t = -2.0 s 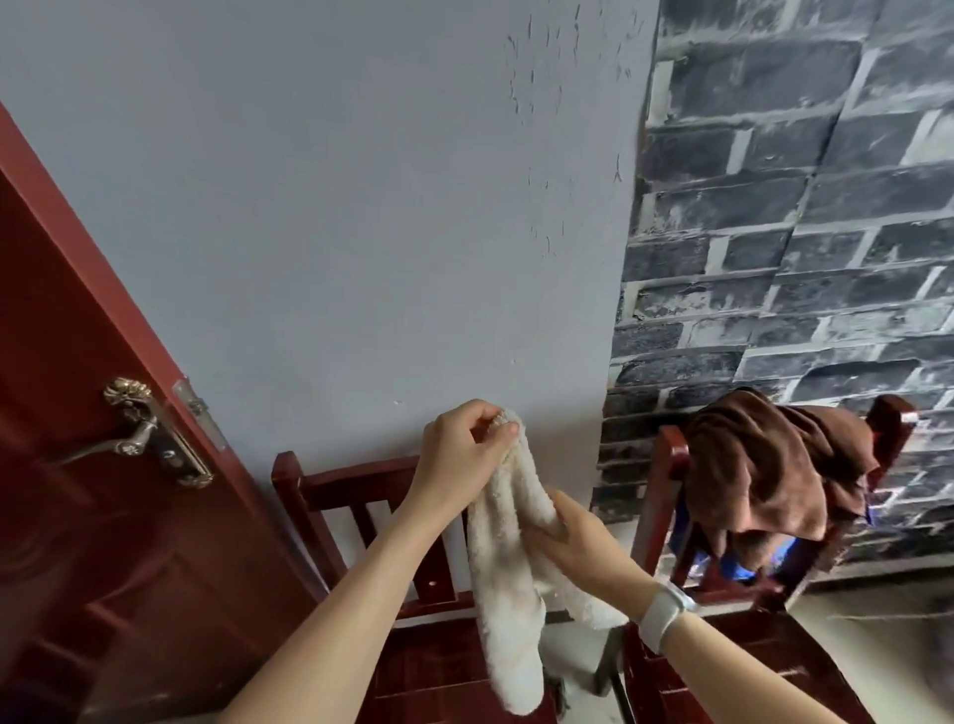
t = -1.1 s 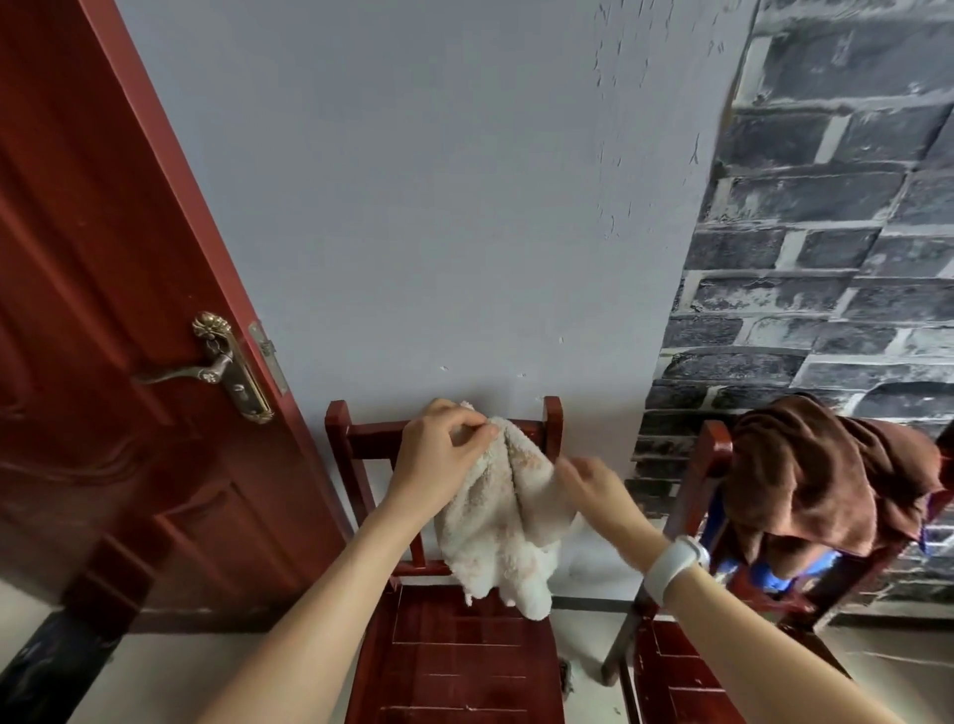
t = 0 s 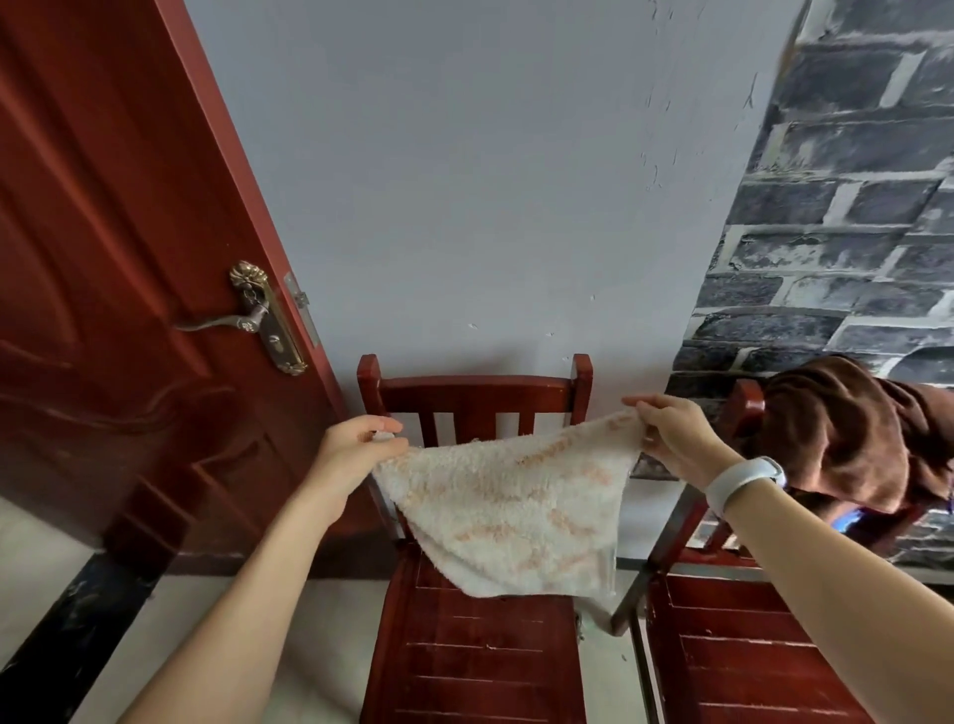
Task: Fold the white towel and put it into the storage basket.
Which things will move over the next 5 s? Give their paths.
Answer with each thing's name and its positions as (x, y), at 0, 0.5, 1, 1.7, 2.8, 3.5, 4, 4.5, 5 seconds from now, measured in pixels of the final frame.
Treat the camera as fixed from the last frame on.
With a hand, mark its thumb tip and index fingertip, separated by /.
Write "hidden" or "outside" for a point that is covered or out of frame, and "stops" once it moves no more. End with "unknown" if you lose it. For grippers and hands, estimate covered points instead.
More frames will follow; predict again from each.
white towel with orange leaf pattern: (514, 508) (509, 519) (510, 527) (498, 556) (467, 569) (478, 646) stops
left hand: (408, 444)/(408, 425) (404, 485)/(413, 467) (411, 478)/(419, 454) (374, 534)/(382, 527) (360, 593)/(367, 595) (411, 644)/(416, 643) (428, 570)/(429, 554) (425, 566)/(429, 564) (424, 602)/(430, 607)
right hand: (637, 409)/(617, 404) (635, 444)/(619, 432) (666, 462)/(638, 463) (619, 547)/(623, 543) (573, 626)/(574, 621) (547, 670)/(540, 670) (536, 576)/(539, 563) (538, 577)/(536, 579) (534, 631)/(531, 637)

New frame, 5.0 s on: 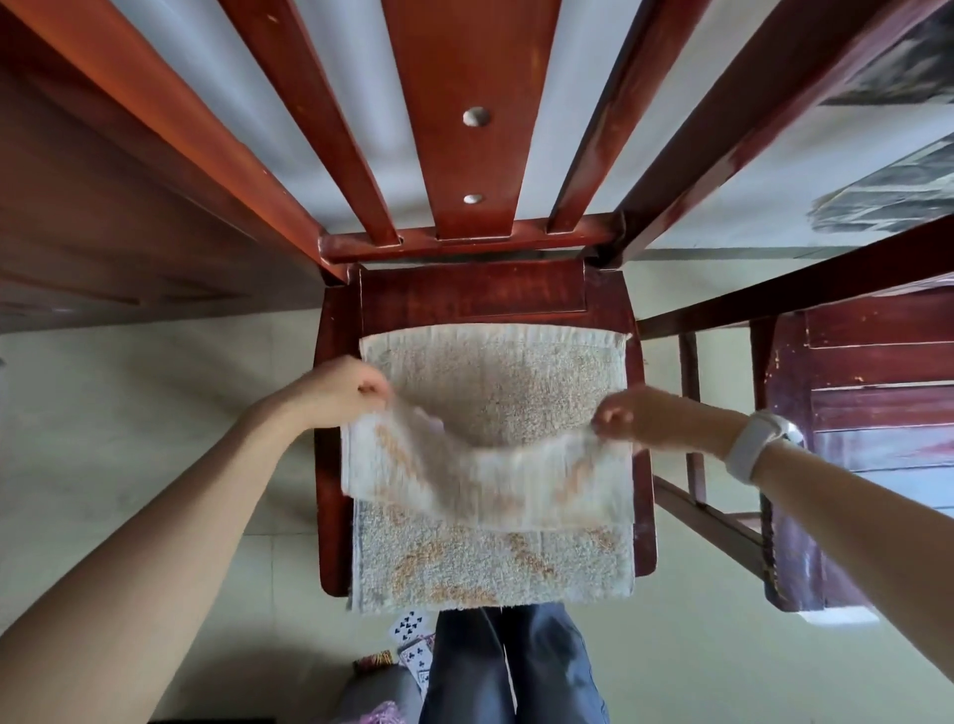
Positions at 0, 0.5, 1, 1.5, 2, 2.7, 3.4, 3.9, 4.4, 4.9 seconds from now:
white towel with orange leaf pattern: (490, 470) (493, 463) (492, 470) (499, 523) (511, 464) (564, 429) (549, 318) (511, 404) (524, 279) (487, 490)
left hand: (385, 396)/(397, 399) (378, 349)/(386, 344) (379, 361)/(371, 353) (308, 418)/(315, 402) (78, 432)/(129, 400) outside outside outside outside (293, 626)/(311, 624)
right hand: (592, 429)/(586, 438) (601, 337)/(601, 336) (629, 342)/(627, 342) (715, 387)/(703, 364) (921, 358)/(906, 351) outside outside outside outside (697, 586)/(677, 576)

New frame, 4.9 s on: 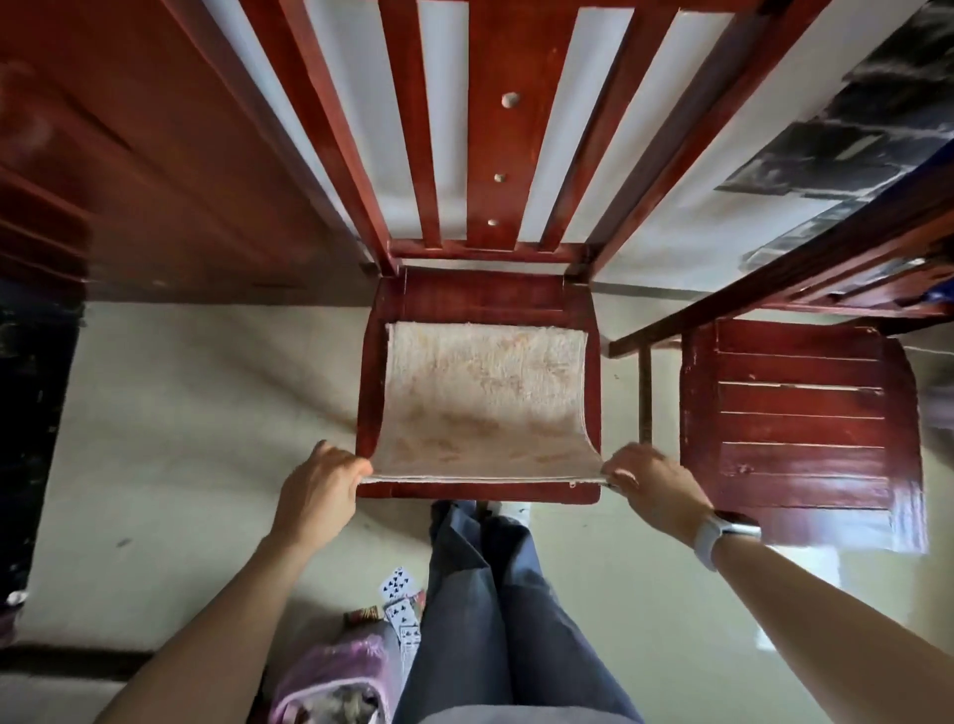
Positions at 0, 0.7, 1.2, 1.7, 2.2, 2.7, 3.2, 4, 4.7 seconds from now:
white towel with orange leaf pattern: (484, 400) (488, 405) (487, 393) (487, 393) (485, 391) (487, 391) (483, 392) (431, 393) (425, 394)
left hand: (350, 478)/(364, 475) (380, 363)/(392, 358) (383, 341)/(395, 336) (384, 339)/(391, 332) (457, 378)/(455, 349) (467, 393)/(458, 356) (478, 412)/(470, 378) (414, 403)/(412, 411) (379, 409)/(380, 418)
right hand: (610, 467)/(601, 466) (599, 373)/(593, 371) (588, 343)/(582, 344) (587, 344)/(585, 342) (508, 376)/(503, 352) (585, 385)/(590, 379) (572, 397)/(574, 402) (440, 346)/(429, 337) (410, 335)/(405, 323)

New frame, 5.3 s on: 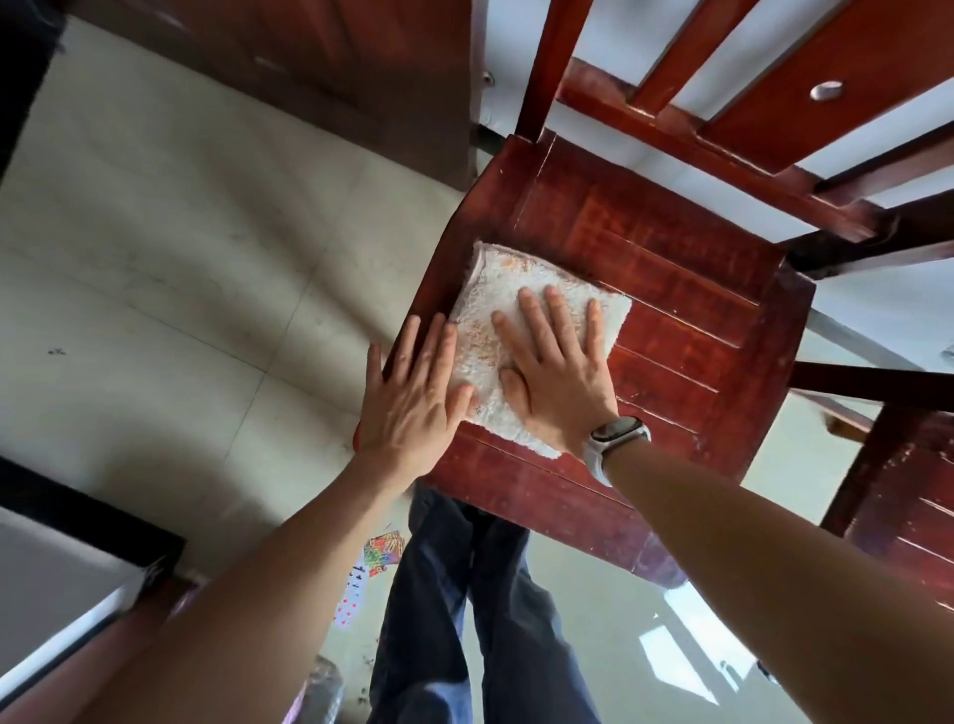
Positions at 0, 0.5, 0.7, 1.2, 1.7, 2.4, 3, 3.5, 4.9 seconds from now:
white towel with orange leaf pattern: (529, 343) (538, 353) (548, 344) (621, 332) (701, 404) hidden hidden hidden outside
left hand: (468, 383)/(444, 327) (500, 354)/(494, 300) (503, 343)/(498, 329) (547, 280)/(532, 254) (618, 309)/(610, 272) unknown
right hand: (506, 365)/(503, 314) (555, 380)/(570, 392) (594, 364)/(606, 359) (660, 355)/(653, 383) (773, 409)/(754, 408) unknown

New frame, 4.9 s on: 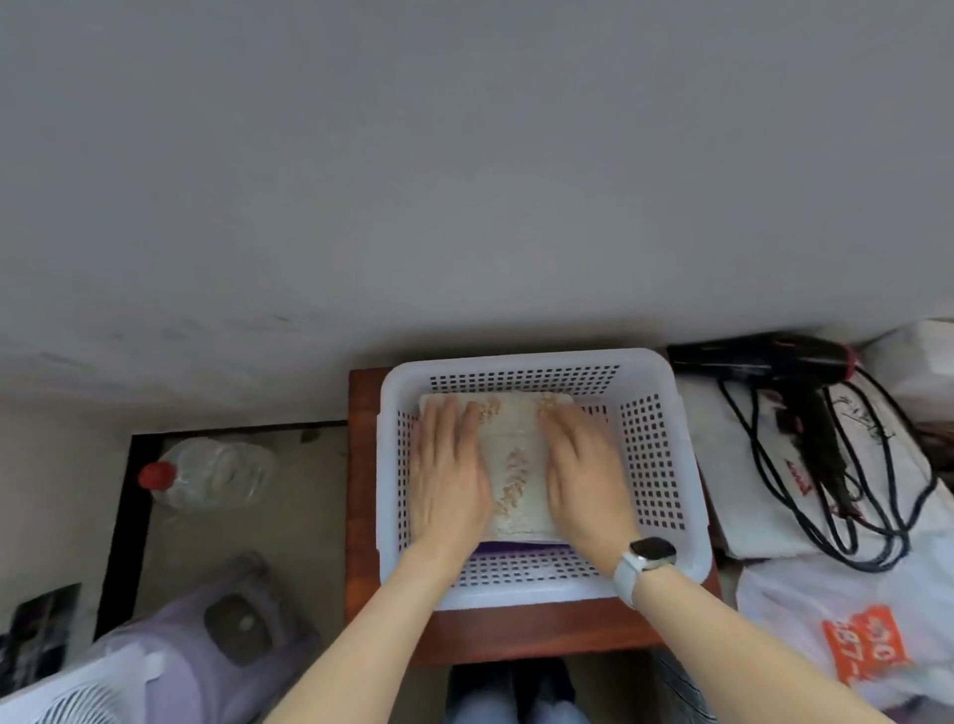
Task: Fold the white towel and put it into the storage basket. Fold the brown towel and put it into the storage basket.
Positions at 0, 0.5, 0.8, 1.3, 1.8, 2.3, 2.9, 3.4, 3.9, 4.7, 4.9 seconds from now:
white towel with orange leaf pattern: (507, 466) (501, 464) (524, 481) (545, 663) hidden hidden hidden hidden hidden hidden hidden
left hand: (471, 451)/(467, 416) (485, 444)/(464, 407) (477, 441)/(473, 394) outside unknown
right hand: (548, 453)/(540, 413) (516, 467)/(511, 424) (551, 451)/(535, 425) outside/(161, 670) unknown

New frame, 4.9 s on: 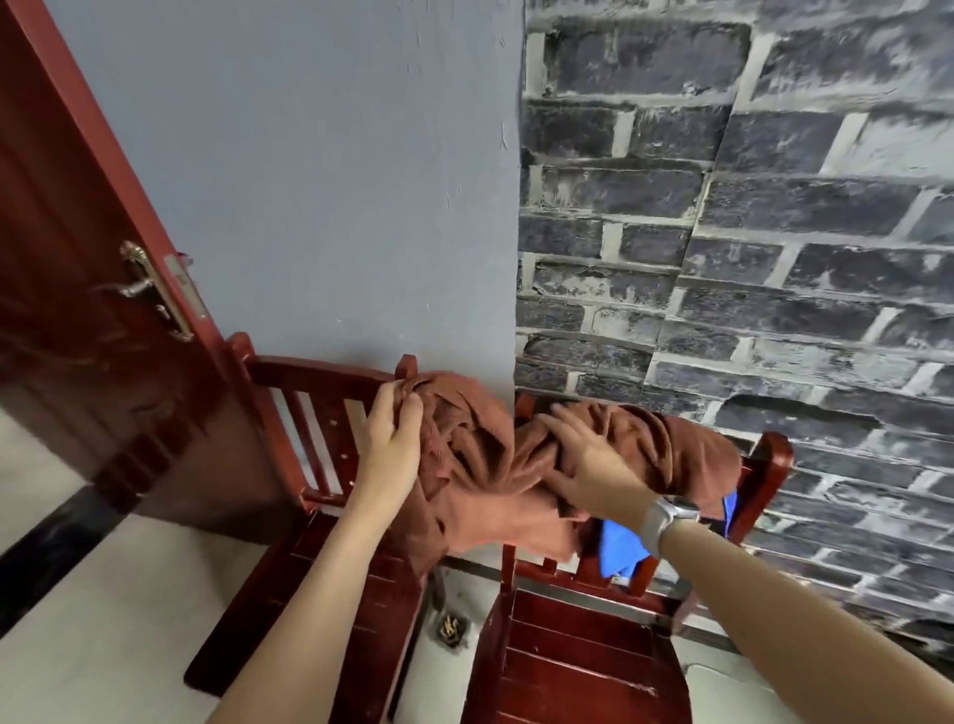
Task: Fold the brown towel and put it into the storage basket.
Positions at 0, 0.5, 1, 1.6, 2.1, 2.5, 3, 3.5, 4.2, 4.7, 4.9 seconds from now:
brown towel: (477, 470) (444, 459) (457, 583) (597, 562) (663, 566) (656, 614) (662, 620) (679, 634) (633, 643) (592, 685) outside
left hand: (414, 393)/(427, 394) (334, 424)/(335, 405) (463, 508)/(462, 451) (613, 487)/(626, 488) (580, 472)/(595, 468) (608, 507)/(603, 507) (551, 523)/(592, 506) (569, 556)/(578, 531) (522, 539)/(527, 528) (470, 676)/(490, 661) outside
right hand: (543, 467)/(541, 408) (442, 397)/(433, 382) (467, 486)/(477, 461) (621, 595)/(625, 583) (896, 598)/(883, 593) (863, 581)/(859, 559) (908, 603)/(896, 600) (865, 643)/(852, 633) (810, 644)/(802, 633) outside outside

